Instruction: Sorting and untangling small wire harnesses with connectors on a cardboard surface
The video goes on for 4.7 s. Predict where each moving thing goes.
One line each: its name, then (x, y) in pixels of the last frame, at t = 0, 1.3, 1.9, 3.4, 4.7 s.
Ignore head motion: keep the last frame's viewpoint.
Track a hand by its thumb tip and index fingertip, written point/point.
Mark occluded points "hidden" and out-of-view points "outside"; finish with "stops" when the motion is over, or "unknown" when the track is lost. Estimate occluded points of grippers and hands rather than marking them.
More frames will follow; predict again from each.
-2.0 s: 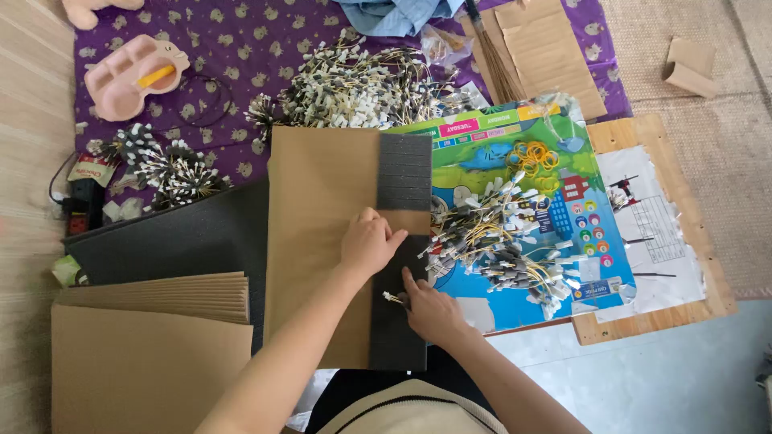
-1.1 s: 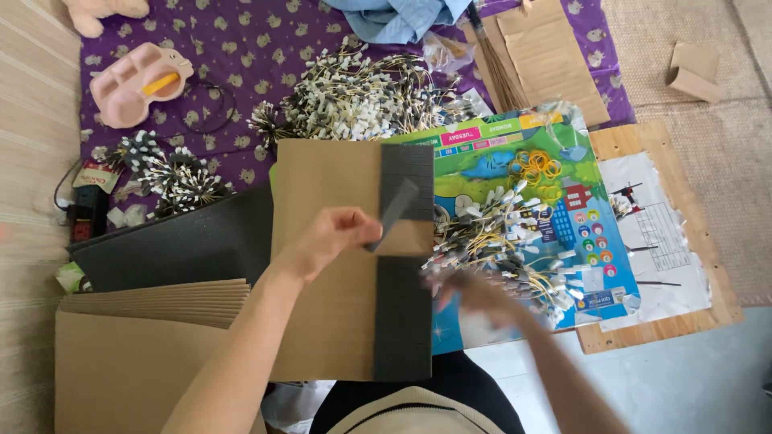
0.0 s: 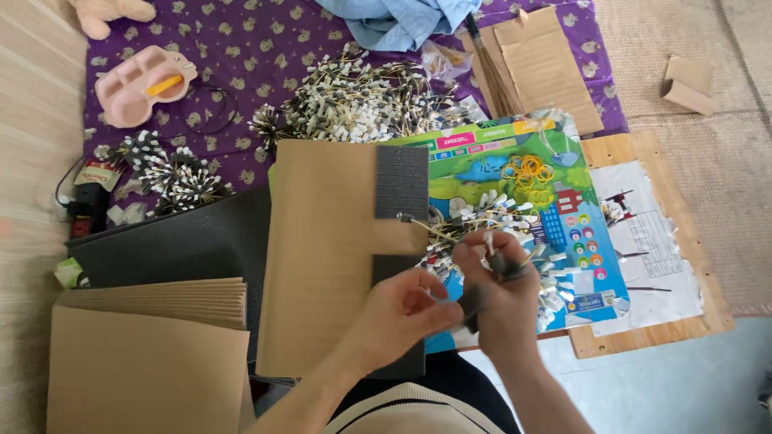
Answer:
bunch of foam-wrapped wire harnesses: (503, 268) (515, 314) (510, 321) (507, 347) (518, 357)
dark gray foam strip: (464, 305) (427, 286) (426, 287) (417, 328) (439, 305)
yellow wire harness with white connectors: (444, 235) (421, 247) (421, 252) (409, 359) (416, 302)
left hand: (458, 309)/(444, 303) (436, 276)/(419, 292) (438, 279)/(421, 296) (422, 277)/(432, 245) (441, 338)/(456, 287)
right hand: (459, 251)/(471, 249) (449, 288)/(463, 281) (447, 292)/(459, 287) (443, 355)/(444, 350) (459, 345)/(465, 329)

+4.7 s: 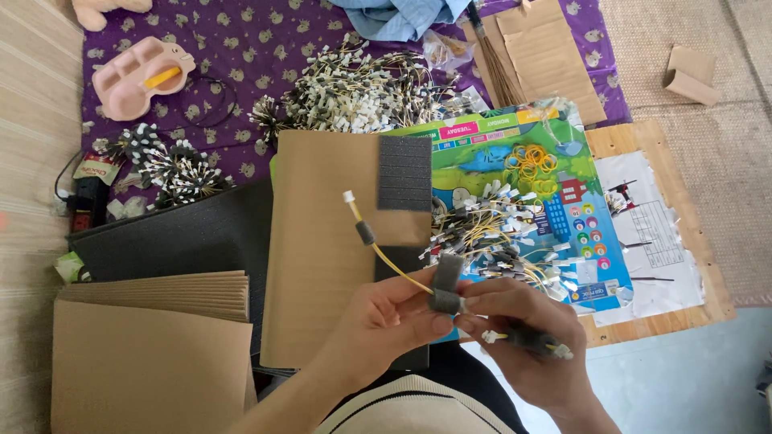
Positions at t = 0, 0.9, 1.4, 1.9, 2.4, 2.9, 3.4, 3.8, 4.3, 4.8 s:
bunch of foam-wrapped wire harnesses: (526, 340) (520, 326) (519, 326) (478, 313) (478, 305) (586, 289) (569, 293) (606, 284) (514, 279) (440, 280)
dark gray foam strip: (446, 289) (442, 317) (437, 326) hidden hidden hidden hidden hidden hidden hidden
dark gray foam strip: (403, 252) (403, 252) (403, 252) (403, 252) (403, 252) (403, 252) (416, 253) (407, 248) (358, 228) (359, 227)
yellow wire harness with white connectors: (422, 287) (416, 322) (412, 326) (399, 289) hidden hidden hidden hidden hidden hidden
yellow wire harness with white connectors: hidden hidden hidden hidden hidden hidden hidden (574, 266) (475, 256) (415, 249)
left hand: (449, 322)/(462, 272) (452, 344)/(454, 283) (444, 346)/(449, 326) (422, 281)/(419, 310) (462, 332)/(452, 332) (419, 270)/(419, 239) (417, 269)/(412, 258) (418, 257)/(387, 246) (321, 196)/(337, 219) (346, 205)/(350, 220)
right hand: (467, 329)/(472, 313) (464, 318)/(461, 314) (457, 320)/(450, 319) (448, 290)/(431, 295) (440, 293)/(453, 308) (564, 276)/(568, 276) (546, 293)/(553, 276) (570, 282)/(565, 267) (477, 278)/(461, 265) (413, 258)/(410, 258)

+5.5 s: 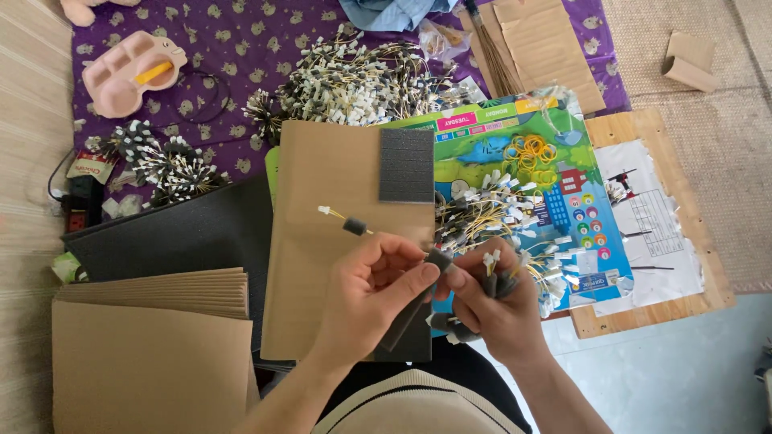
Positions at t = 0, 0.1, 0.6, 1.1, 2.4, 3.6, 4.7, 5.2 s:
bunch of foam-wrapped wire harnesses: (489, 289) (490, 290) (499, 294) (486, 318) (516, 305) (525, 329) (479, 314) (577, 277)
dark gray foam strip: (425, 283) (429, 286) (436, 287) (432, 276) (484, 331) (455, 322) hidden hidden
yellow wire harness with white connectors: (416, 252) (417, 253) (421, 256) (422, 258) (460, 299) (419, 295) (420, 302) hidden
left hand: (434, 274)/(424, 265) (438, 275)/(425, 270) (439, 280)/(428, 275) (437, 268)/(416, 278) (443, 317)/(452, 311) (447, 329)/(450, 259) (455, 339)/(434, 347) (421, 273)/(421, 243)
right hand: (453, 275)/(460, 276) (454, 276)/(461, 277) (459, 281)/(466, 283) (442, 308)/(448, 293) (467, 288)/(472, 310) (471, 313)/(473, 306) (441, 305)/(430, 310) (565, 273)/(563, 260)

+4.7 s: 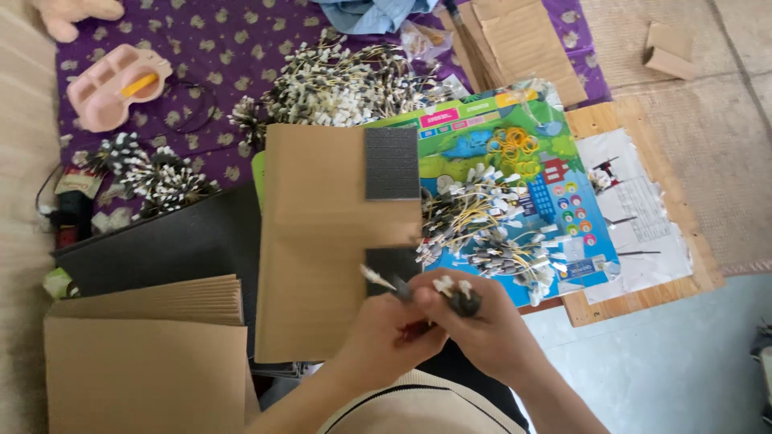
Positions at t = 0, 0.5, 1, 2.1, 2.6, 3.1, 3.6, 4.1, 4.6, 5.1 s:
bunch of foam-wrapped wire harnesses: (461, 300) (563, 263) (569, 281) (429, 298) (443, 297) (445, 295) (445, 299) (458, 285) (454, 287) (463, 302)
dark gray foam strip: (392, 253) (392, 253) (407, 252) (351, 223) (326, 243) (359, 292) (380, 298) hidden hidden hidden
yellow wire harness with white connectors: hidden hidden hidden (387, 271) (402, 257) (407, 248) (409, 248) (402, 241) (402, 246) (402, 250)
left hand: (441, 328)/(420, 337) (410, 268)/(409, 239) (409, 269)/(403, 260) (366, 232)/(358, 224) (350, 239)/(343, 217) (412, 256)/(408, 252) (417, 259)/(410, 256) (412, 256)/(407, 258) (411, 251)/(406, 254) (413, 248)/(394, 247)
right hand: (423, 293)/(414, 300) (551, 260)/(548, 247) (550, 284)/(550, 269) (404, 263)/(397, 263) (426, 251)/(414, 271) (437, 242)/(440, 280) (438, 248)/(441, 284) (432, 262)/(422, 246) (435, 258)/(429, 255) (410, 287)/(427, 286)

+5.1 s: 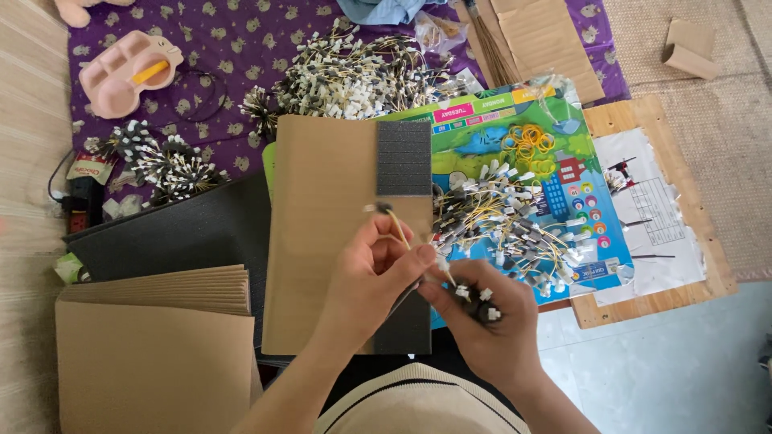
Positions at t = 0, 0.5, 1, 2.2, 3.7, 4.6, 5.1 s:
bunch of foam-wrapped wire harnesses: (479, 306) (487, 291) (492, 302) (503, 296) (565, 255) (462, 321) (442, 308)
dark gray foam strip: (410, 286) (442, 274) (427, 269) (435, 268) hidden hidden hidden
dark gray foam strip: hidden hidden hidden hidden (412, 261) (413, 268) (324, 240)
yellow wire harness with white connectors: (417, 251) (415, 267) (416, 299) (411, 268) hidden hidden hidden
left hand: (429, 249)/(409, 247) (411, 271)/(424, 260) (415, 244)/(420, 196) (434, 299)/(436, 233) (425, 278)/(418, 251) (419, 276)/(424, 262) (293, 209)/(311, 227)
right hand: (425, 289)/(442, 289) (468, 277)/(461, 269) (450, 298)/(458, 304) (455, 285)/(458, 287) (530, 224)/(530, 260) (455, 326)/(423, 310) (454, 316)/(444, 317)

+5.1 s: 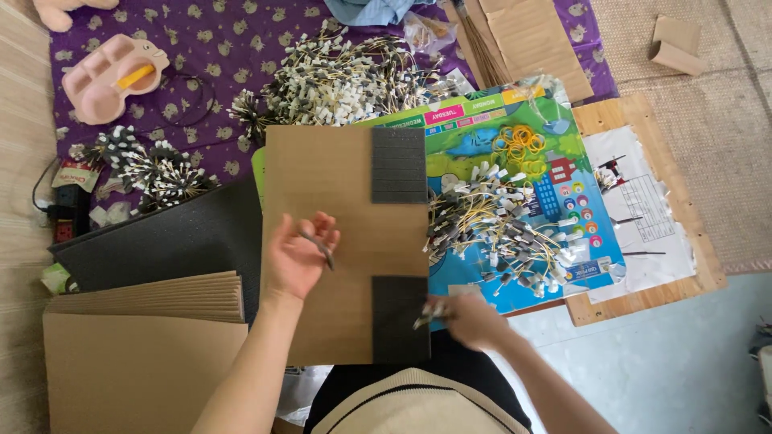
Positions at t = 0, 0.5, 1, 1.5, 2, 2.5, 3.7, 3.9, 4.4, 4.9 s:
bunch of foam-wrapped wire harnesses: (439, 312) (500, 253) (514, 291) (504, 297) (507, 297) (505, 296) (498, 325) (502, 317) (509, 316) (509, 330)
dark gray foam strip: (318, 247) (364, 271) (441, 306) (438, 304) (439, 304) (445, 284) (434, 308) (437, 306) (460, 294) (446, 298)
yellow wire harness with white connectors: hidden hidden (447, 247) (447, 266) (449, 268) (439, 262) (424, 324) (459, 305) (439, 282) (426, 303)
left hand: (286, 216)/(305, 234) (368, 262)/(364, 220) (460, 295)/(450, 262) (455, 289)/(444, 282) (455, 284)/(444, 281) (443, 308)/(445, 293) (443, 278)/(430, 278) (468, 323)/(448, 316) (448, 308)/(453, 314) (452, 339)/(458, 273)
right hand: (450, 320)/(441, 320) (493, 255)/(480, 241) (483, 282)/(465, 258) (472, 290)/(480, 281) (465, 295)/(478, 286) (483, 281)/(480, 276) (454, 328)/(463, 325) (468, 313)/(490, 308) (487, 299)/(488, 299) (469, 323)/(478, 305)

